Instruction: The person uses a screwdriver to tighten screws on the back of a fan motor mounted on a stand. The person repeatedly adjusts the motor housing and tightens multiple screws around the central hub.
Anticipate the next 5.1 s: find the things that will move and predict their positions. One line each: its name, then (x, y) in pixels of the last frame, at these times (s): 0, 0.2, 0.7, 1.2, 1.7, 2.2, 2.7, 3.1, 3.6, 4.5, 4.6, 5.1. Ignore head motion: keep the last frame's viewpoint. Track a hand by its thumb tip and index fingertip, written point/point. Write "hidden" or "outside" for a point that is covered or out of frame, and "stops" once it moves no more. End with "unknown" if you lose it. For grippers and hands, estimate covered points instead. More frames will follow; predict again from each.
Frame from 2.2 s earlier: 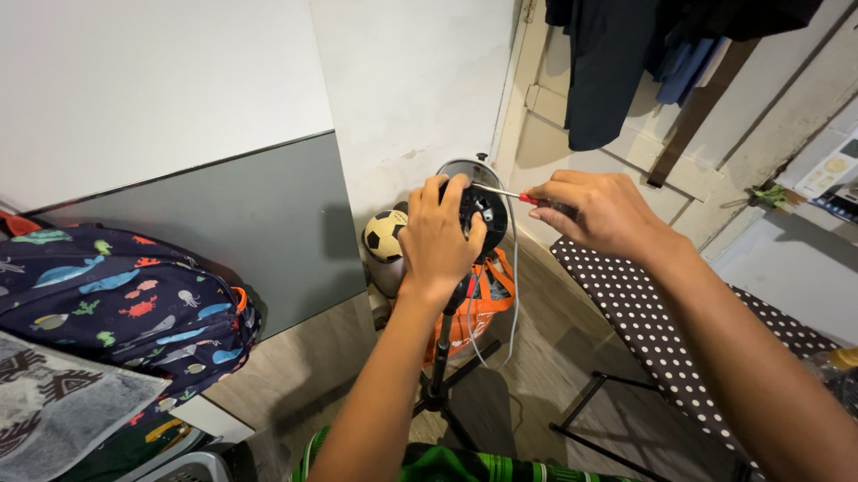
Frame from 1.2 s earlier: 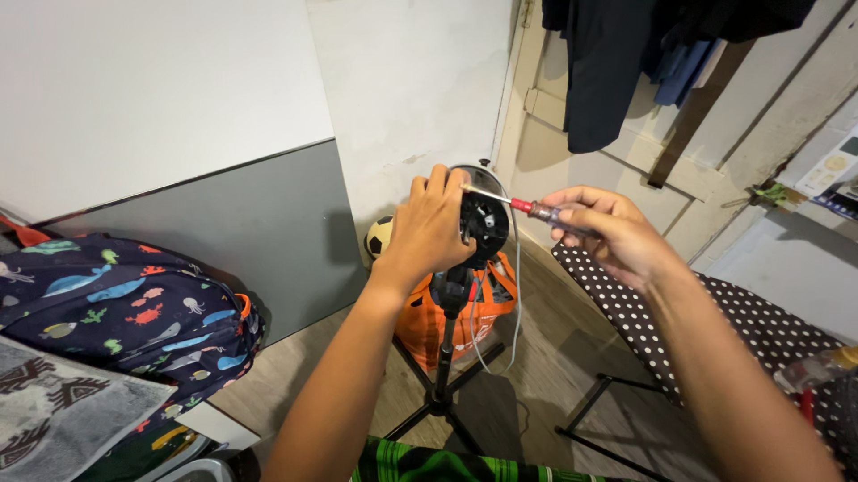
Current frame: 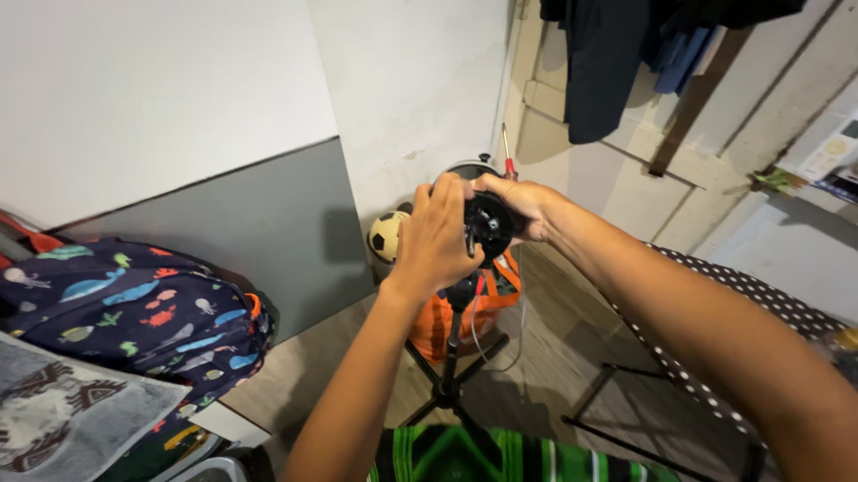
red-collared screwdriver: (509, 163) (511, 165) (506, 166) (494, 169) (493, 169) (534, 195) (541, 247) (537, 263) (524, 284) (515, 281) stops
left hand: (476, 241)/(466, 192) (481, 242)/(468, 184) (495, 241)/(467, 186) (488, 252)/(465, 196) (483, 249)/(465, 202) (485, 245)/(464, 201) (487, 241)/(464, 197) (485, 235)/(464, 196) (487, 232)/(465, 192) (489, 235)/(469, 192) (488, 237)/(468, 195) (492, 278)/(487, 201)
right hand: (473, 182)/(463, 207) (475, 179)/(470, 203) (476, 182)/(473, 202) (467, 188)/(465, 206) (468, 196)/(473, 210) (514, 197)/(511, 206) (552, 255)/(537, 254) (541, 274)/(535, 266) (531, 292)/(525, 277) (514, 291)/(515, 280) stops

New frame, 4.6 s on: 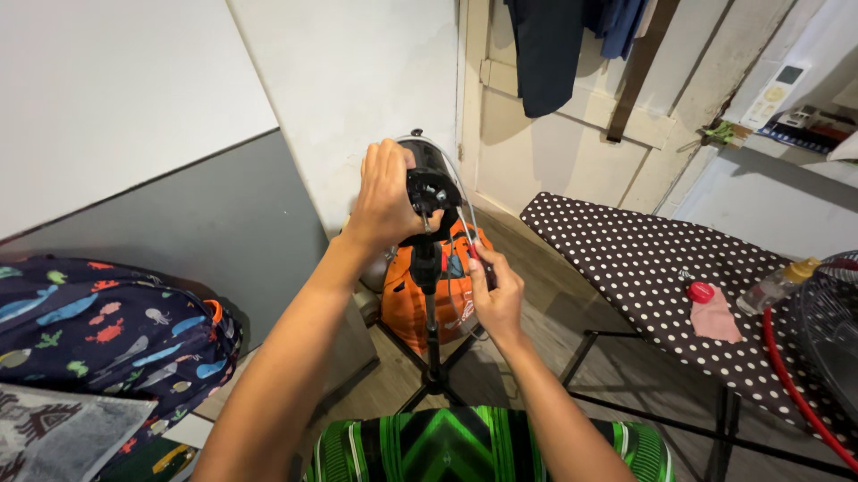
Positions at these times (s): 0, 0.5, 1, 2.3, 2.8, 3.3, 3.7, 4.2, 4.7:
red-collared screwdriver: (475, 250) (475, 252) (475, 249) (476, 238) (472, 242) (473, 235) (478, 231) stops
black fan motor housing: (429, 187) (432, 196) (421, 201) (409, 196) (409, 196) (421, 191) (418, 181) (413, 180) (416, 174)
left hand: (439, 207)/(411, 166) (445, 248)/(430, 170) (418, 224)/(438, 187) (420, 217)/(437, 182) (420, 218)/(440, 181) (440, 223)/(412, 144) (450, 190)/(390, 151) (448, 185)/(392, 154) (443, 178)/(377, 146)
right hand: (473, 260)/(477, 247) (473, 259)/(478, 245) (472, 257)/(476, 242) (474, 248)/(479, 233) (468, 250)/(468, 223) (467, 244)/(467, 218) (471, 239)/(469, 213) stops

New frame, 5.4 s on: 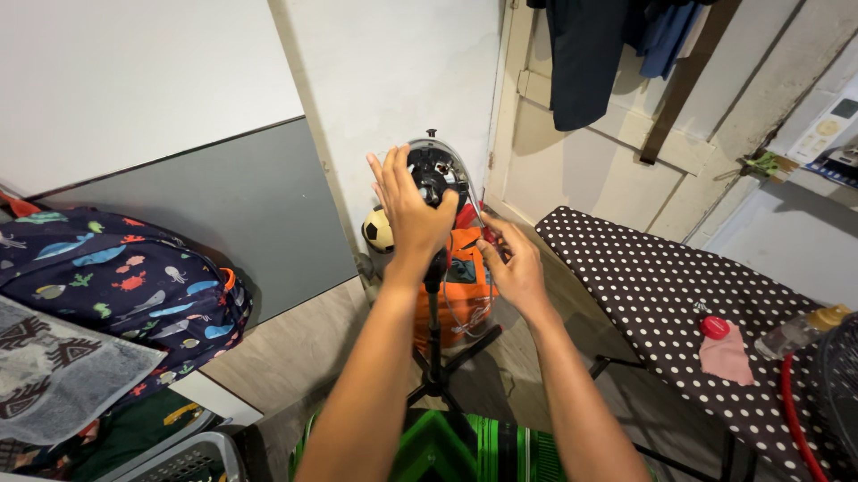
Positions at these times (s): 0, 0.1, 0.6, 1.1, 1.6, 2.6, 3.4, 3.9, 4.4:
black fan motor housing: (434, 178) (436, 179) (419, 182) (418, 179) (417, 183) (429, 185) (427, 176) stops
left hand: (451, 191)/(405, 147) (441, 200)/(398, 148) (457, 191)/(461, 179) (447, 196)/(451, 179) (450, 197)/(449, 191) (434, 182)/(430, 152) (456, 187)/(406, 145) (455, 188)/(405, 146) (444, 195)/(402, 159)

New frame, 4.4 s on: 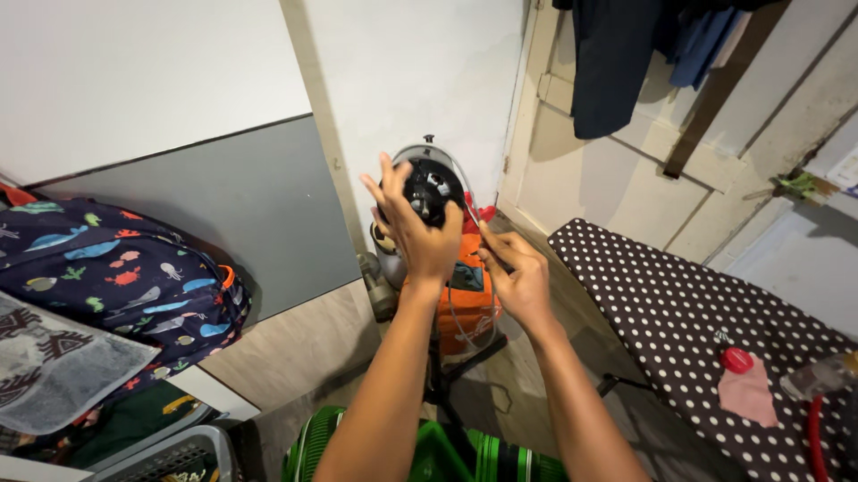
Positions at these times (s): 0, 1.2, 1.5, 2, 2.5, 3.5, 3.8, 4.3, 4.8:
red-collared screwdriver: (483, 233) (502, 204) (498, 201) (479, 182) (486, 186) (487, 193) (489, 199) (492, 212) (508, 214)
left hand: (449, 205)/(406, 165) (451, 214)/(448, 196) (449, 212)/(451, 202) (462, 217)/(461, 199) (469, 212)/(456, 204) (465, 204)/(442, 210) (461, 216)/(456, 200) (463, 208)/(458, 202) (462, 209)/(455, 203)
right hand: (479, 251)/(482, 222) (530, 215)/(506, 200) (529, 206)/(509, 198) (513, 172)/(501, 175) (503, 193)/(523, 183) (498, 197)/(512, 195) (501, 200)/(516, 199) (497, 211)/(513, 214) (516, 217)/(532, 220)

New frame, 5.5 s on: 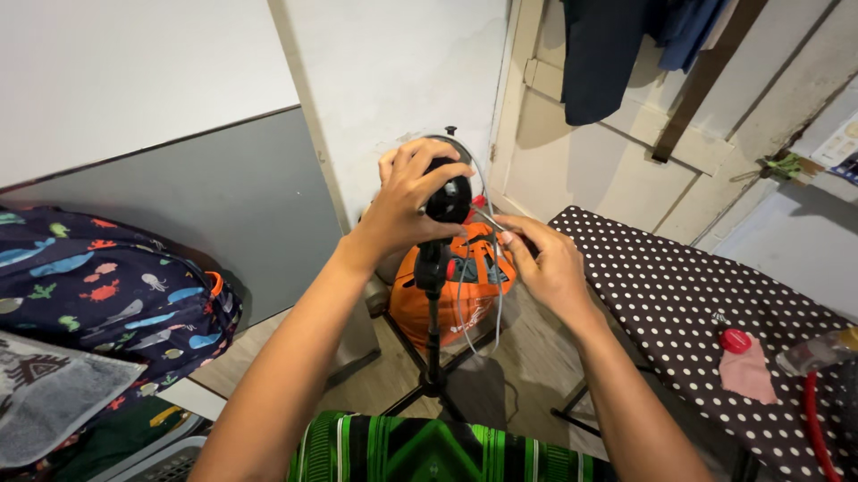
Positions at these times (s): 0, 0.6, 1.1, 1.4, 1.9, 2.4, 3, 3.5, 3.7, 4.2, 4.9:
red-collared screwdriver: (507, 233) (499, 237) (502, 244) (566, 227) (665, 286) (672, 303) stops
left hand: (459, 234)/(468, 177) (464, 231)/(466, 181) (457, 215)/(464, 194) (448, 201)/(466, 174) (453, 203)/(464, 177) (450, 211)/(461, 179) (466, 205)/(426, 158) (447, 197)/(407, 161) (448, 200)/(409, 160) (459, 214)/(437, 144) (445, 235)/(463, 179)
right hand: (505, 234)/(498, 217) (510, 239)/(505, 226) (510, 239)/(503, 223) (567, 230)/(568, 220) (662, 289)/(668, 282) (482, 207)/(454, 201) (466, 214)/(436, 199) (444, 209)/(437, 191) (445, 209)/(446, 192) (455, 208)/(443, 199) (475, 207)/(457, 202)

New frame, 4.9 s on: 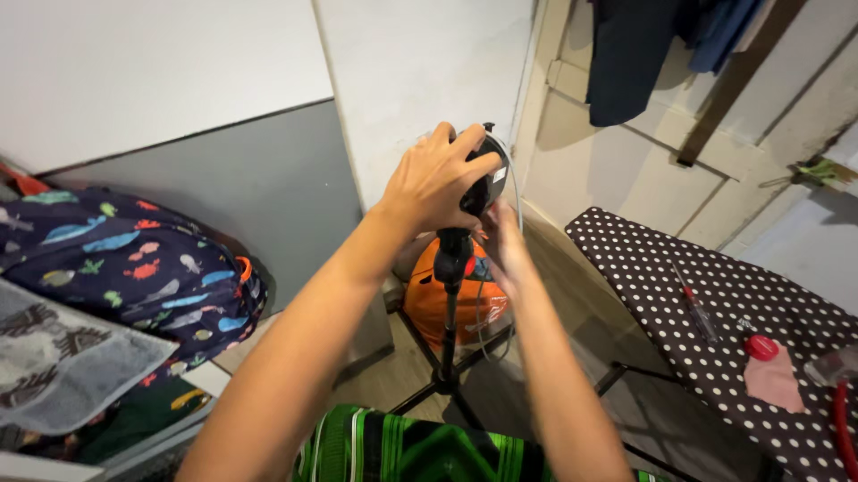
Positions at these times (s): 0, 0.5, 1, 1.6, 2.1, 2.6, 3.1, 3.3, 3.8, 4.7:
red-collared screwdriver: (692, 299) (694, 297) (672, 262) (530, 218) (504, 193) (524, 173) (545, 158) (543, 160) (531, 140) (512, 114)
black fan motor housing: (471, 179) (477, 176) (470, 176) (465, 180) (468, 182) (466, 185) (457, 194) (454, 192) (448, 191) (446, 184)
left hand: (472, 224)/(494, 168) (478, 221)/(493, 170) (473, 219)/(488, 170) (475, 218)/(488, 170) (483, 223)/(494, 170) (491, 217)/(487, 174) (534, 172)/(515, 180) (532, 178)/(514, 183) (519, 167)/(503, 175) (504, 159)/(497, 170)
right hand: (501, 200)/(482, 195) (697, 308)/(735, 310) (669, 275)/(683, 271) (566, 227)/(573, 206) (528, 184)/(533, 176) (543, 140)/(542, 149) (540, 106)/(546, 121) (561, 56)/(558, 94) (492, 199)/(472, 197) (490, 199)/(474, 193)

